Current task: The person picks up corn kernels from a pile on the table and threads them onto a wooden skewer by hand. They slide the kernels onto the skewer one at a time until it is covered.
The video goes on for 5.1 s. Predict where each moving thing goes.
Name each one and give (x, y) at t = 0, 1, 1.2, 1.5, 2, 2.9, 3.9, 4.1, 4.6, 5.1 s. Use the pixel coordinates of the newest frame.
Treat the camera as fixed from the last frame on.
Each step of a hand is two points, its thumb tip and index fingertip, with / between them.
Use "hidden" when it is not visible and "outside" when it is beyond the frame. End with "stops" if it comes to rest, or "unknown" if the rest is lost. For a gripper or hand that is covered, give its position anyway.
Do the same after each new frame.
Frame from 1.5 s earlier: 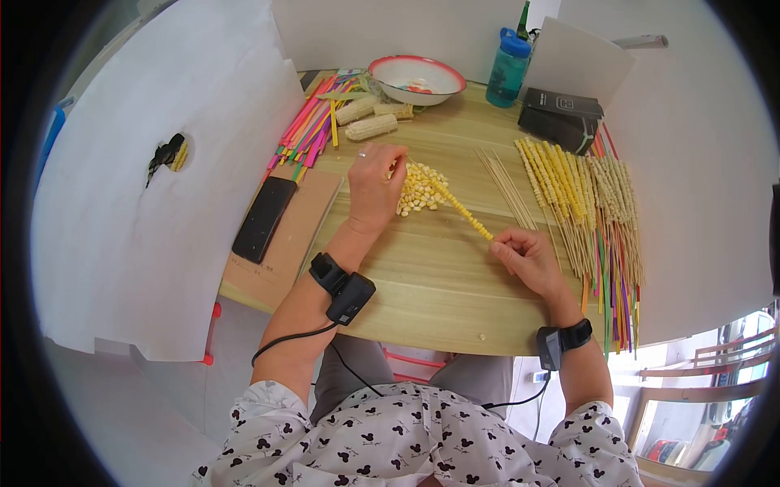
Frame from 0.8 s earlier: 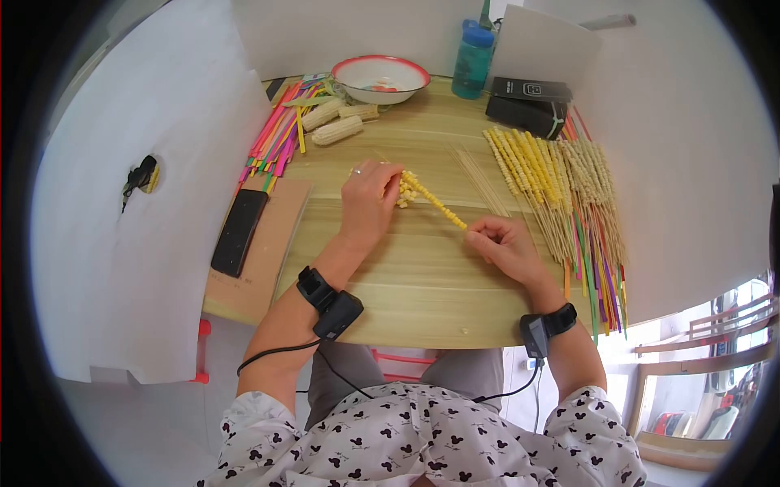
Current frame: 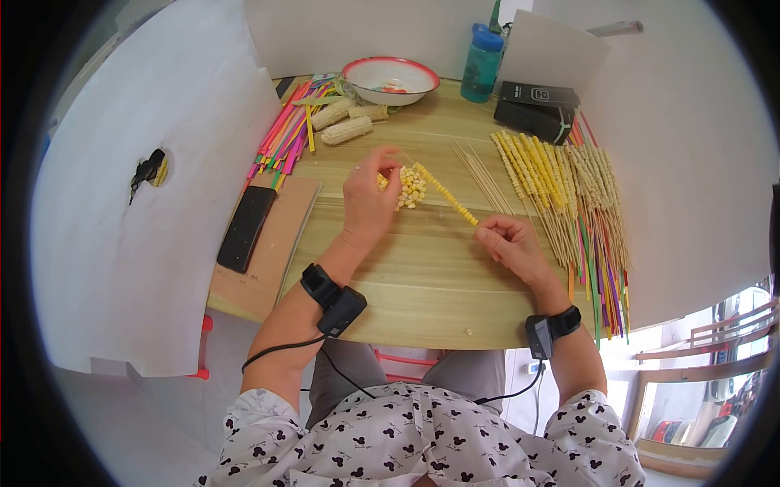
left hand: (397, 170)/(395, 154) (418, 201)/(417, 195) (418, 202)/(417, 198) (416, 202)/(413, 200) (410, 191)/(405, 191) (374, 154)/(378, 144) (373, 160)/(373, 150) stops

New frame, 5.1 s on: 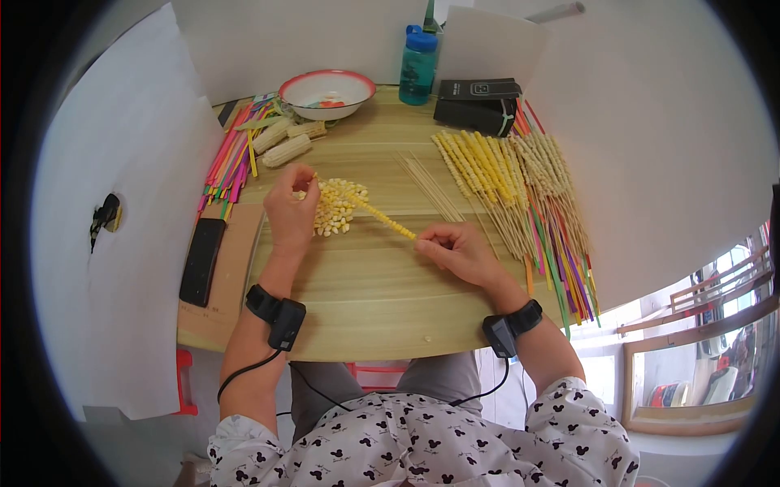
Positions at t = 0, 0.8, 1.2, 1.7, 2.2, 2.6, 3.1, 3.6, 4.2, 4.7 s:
wooden skewer with corn kernels: (381, 217) (381, 214) (383, 213) (386, 212) (382, 208) (385, 210) (397, 187) (395, 192) (394, 194) (387, 201)
yellow corn kernel: (316, 175) hidden hidden hidden (343, 178) (345, 185) hidden hidden hidden hidden
left hand: (312, 180)/(309, 174) (329, 189)/(328, 180) (339, 193)/(340, 184) (340, 196)/(341, 183) (333, 179)/(342, 176) (337, 181)/(342, 182) (341, 186)/(345, 184) (361, 211)/(367, 197) (345, 213)/(346, 205) (328, 184)/(327, 181)
right hand: (422, 247)/(421, 253) (421, 247)/(419, 252) (419, 243)/(421, 250) (419, 243)/(421, 247) (420, 242)/(422, 247) (422, 244)/(424, 245) (428, 229)/(430, 232) (425, 230)/(427, 235) (426, 232)/(427, 237) (423, 238)/(424, 242)

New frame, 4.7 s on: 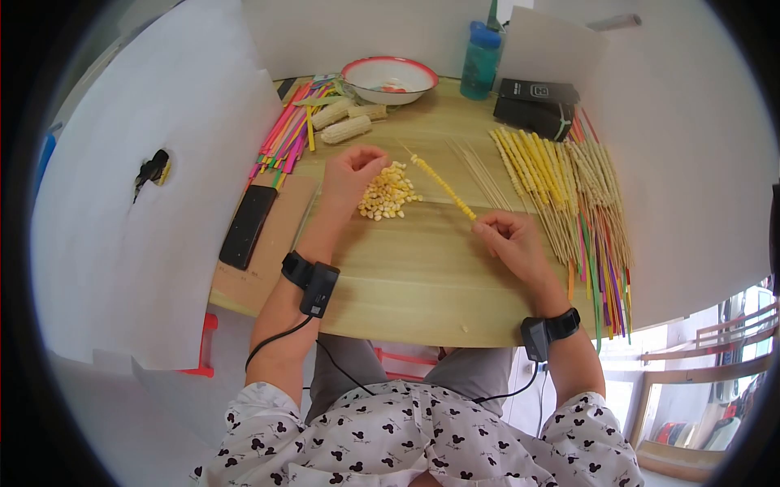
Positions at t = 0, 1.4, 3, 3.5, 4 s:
wooden skewer with corn kernels: (445, 187) (432, 199) stops
left hand: (388, 164)/(386, 162) (373, 154)/(372, 146) unknown

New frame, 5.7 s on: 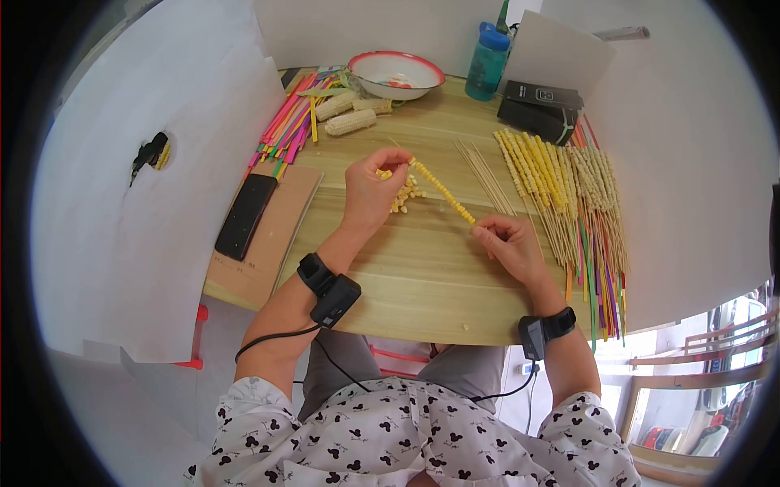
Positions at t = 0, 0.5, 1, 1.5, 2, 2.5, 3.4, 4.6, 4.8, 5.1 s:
wooden skewer with corn kernels: (444, 192) (460, 177) (459, 180) (450, 182) (436, 195) (436, 195) (435, 192) (448, 177) stops
left hand: (404, 166)/(407, 158) (413, 186)/(414, 176) (423, 202)/(421, 194) (387, 155)/(385, 149) (376, 148)/(375, 140) (378, 150)/(377, 141) (378, 152)/(378, 143) (372, 158)/(372, 139) (374, 158)/(375, 147) (374, 156)/(375, 150)

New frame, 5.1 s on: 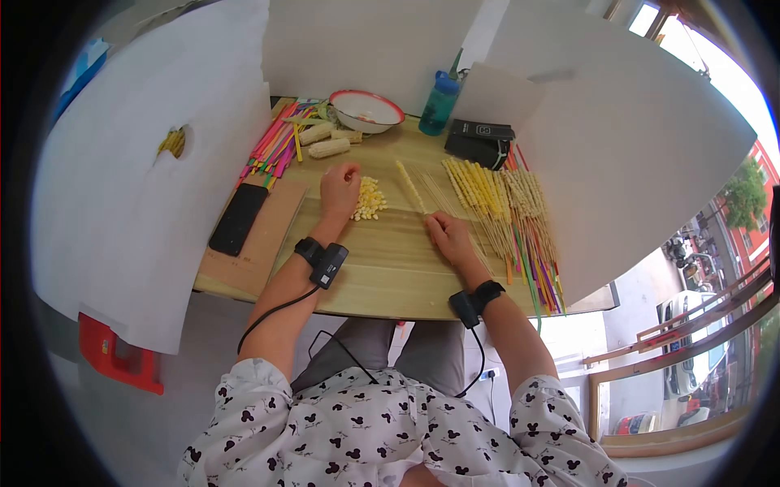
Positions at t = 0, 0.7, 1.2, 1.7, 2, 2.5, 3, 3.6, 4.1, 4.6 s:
wooden skewer with corn kernels: (412, 187) (417, 189) (421, 187) (422, 186) (420, 189) (418, 187) (423, 189) (418, 188) (411, 171) (402, 174)
left hand: (354, 173)/(355, 169) (357, 174)/(357, 171) (366, 179)/(368, 174) (373, 183)/(377, 175) (370, 186)/(375, 177) (372, 187)/(377, 180) (366, 186)/(372, 178) (355, 198)/(357, 189) (340, 194)/(343, 181) (342, 180)/(350, 175)
right hand: (430, 221)/(430, 225) (427, 222)/(432, 224) (430, 219)/(434, 224) (431, 219)/(434, 223) (433, 222)/(435, 222) (433, 223)/(436, 222) (436, 220)/(436, 219) (433, 220)/(435, 226) (427, 200)/(426, 208) (419, 200)/(418, 207)

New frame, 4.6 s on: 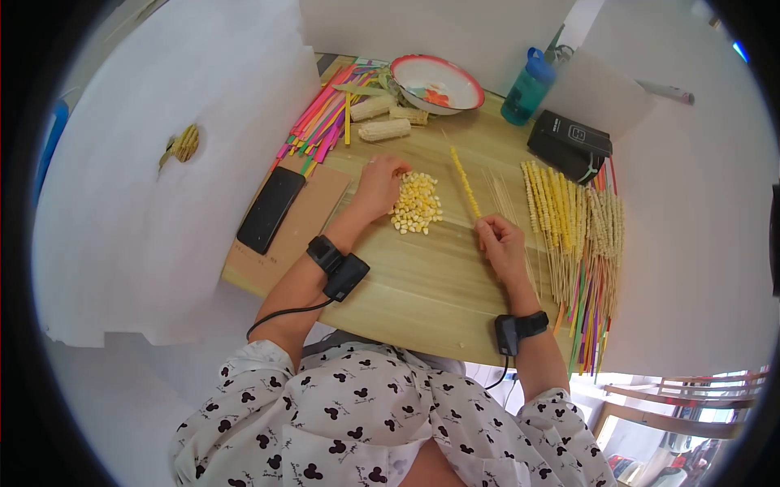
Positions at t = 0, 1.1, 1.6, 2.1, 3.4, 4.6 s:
wooden skewer with corn kernels: (466, 184) (471, 190) (467, 195) (452, 200) (440, 212) (445, 210)
left hand: (393, 176)/(404, 170) (404, 181)/(405, 176) (415, 187)/(415, 180) (394, 162)/(395, 155) stops
right hand: (480, 222)/(477, 230) (485, 228)/(485, 237) (480, 234)/(484, 241) (474, 239)/(475, 244) (467, 245)/(467, 249) (473, 243)/(470, 248)

